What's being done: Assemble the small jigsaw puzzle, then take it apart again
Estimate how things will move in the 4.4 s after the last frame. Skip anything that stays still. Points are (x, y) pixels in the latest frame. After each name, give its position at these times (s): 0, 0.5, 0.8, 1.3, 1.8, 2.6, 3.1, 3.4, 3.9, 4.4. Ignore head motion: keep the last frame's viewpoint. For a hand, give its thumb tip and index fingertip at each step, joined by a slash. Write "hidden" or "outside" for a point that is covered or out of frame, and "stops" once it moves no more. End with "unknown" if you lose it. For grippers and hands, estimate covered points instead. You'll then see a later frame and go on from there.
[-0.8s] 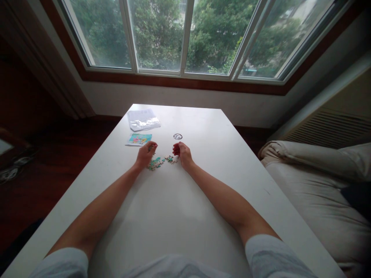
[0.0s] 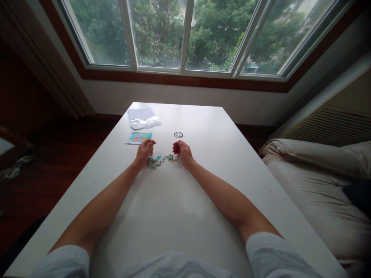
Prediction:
left hand: (154, 141)/(154, 144) (159, 146)/(158, 142) (160, 146)/(159, 141) (162, 146)/(161, 146) (159, 145)/(162, 145) (161, 149)/(161, 147) (159, 146)/(162, 147) (159, 148)/(162, 147) (156, 145)/(160, 147) (165, 156)/(162, 150)
right hand: (179, 140)/(175, 145) (179, 140)/(174, 145) (179, 140)/(174, 146) (179, 140)/(174, 145) (179, 140)/(174, 146) (178, 140)/(174, 146) (178, 141)/(174, 146) (178, 141)/(174, 146) (171, 145)/(166, 147) (185, 138)/(179, 143)

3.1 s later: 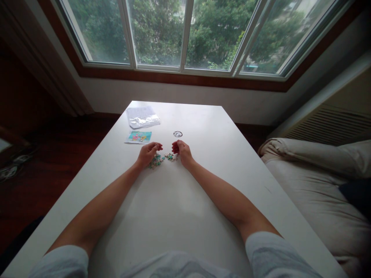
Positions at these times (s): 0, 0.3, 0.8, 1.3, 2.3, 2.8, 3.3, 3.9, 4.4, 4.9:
pile of small jigsaw puzzle pieces: (161, 160) (161, 160) (159, 161) (162, 159) (152, 159) (152, 159) (150, 160) (155, 162) (159, 160) (164, 161)
left hand: (159, 146)/(162, 146) (159, 147)/(161, 146) (156, 144)/(159, 146) (165, 155)/(162, 150) (170, 161)/(168, 161) (168, 160)/(171, 160) (164, 160)/(168, 160) (155, 148)/(155, 148) (163, 161)/(160, 150) (169, 163)/(169, 154)
right hand: (178, 140)/(174, 145) (178, 140)/(173, 145) (171, 144)/(165, 146) (185, 138)/(179, 142) (182, 138)/(176, 144) stops

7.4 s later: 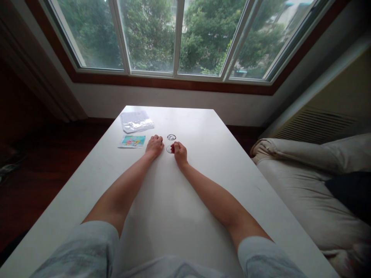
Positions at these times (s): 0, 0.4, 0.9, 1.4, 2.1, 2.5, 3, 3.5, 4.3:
colorful puzzle picture card: (132, 141) (132, 141) (132, 141) (121, 150) stops
left hand: (162, 143)/(163, 142) (160, 143)/(158, 139) (160, 151)/(153, 141) (151, 158)/(145, 148) (166, 166)/(168, 156) (167, 167)/(167, 154) (170, 162)/(169, 152) stops
right hand: (176, 142)/(172, 147) (174, 143)/(171, 149) (173, 154)/(171, 158) (175, 167)/(174, 169) (174, 161)/(175, 153) (173, 161)/(173, 152) (174, 159)/(175, 151) (175, 161)/(175, 152) (171, 166)/(174, 153)

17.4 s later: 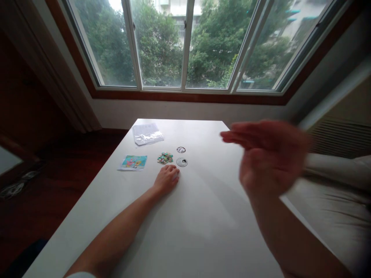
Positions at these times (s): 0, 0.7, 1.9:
right hand: (227, 154)/(228, 133) (189, 181)/(187, 173) (185, 182)/(185, 169)

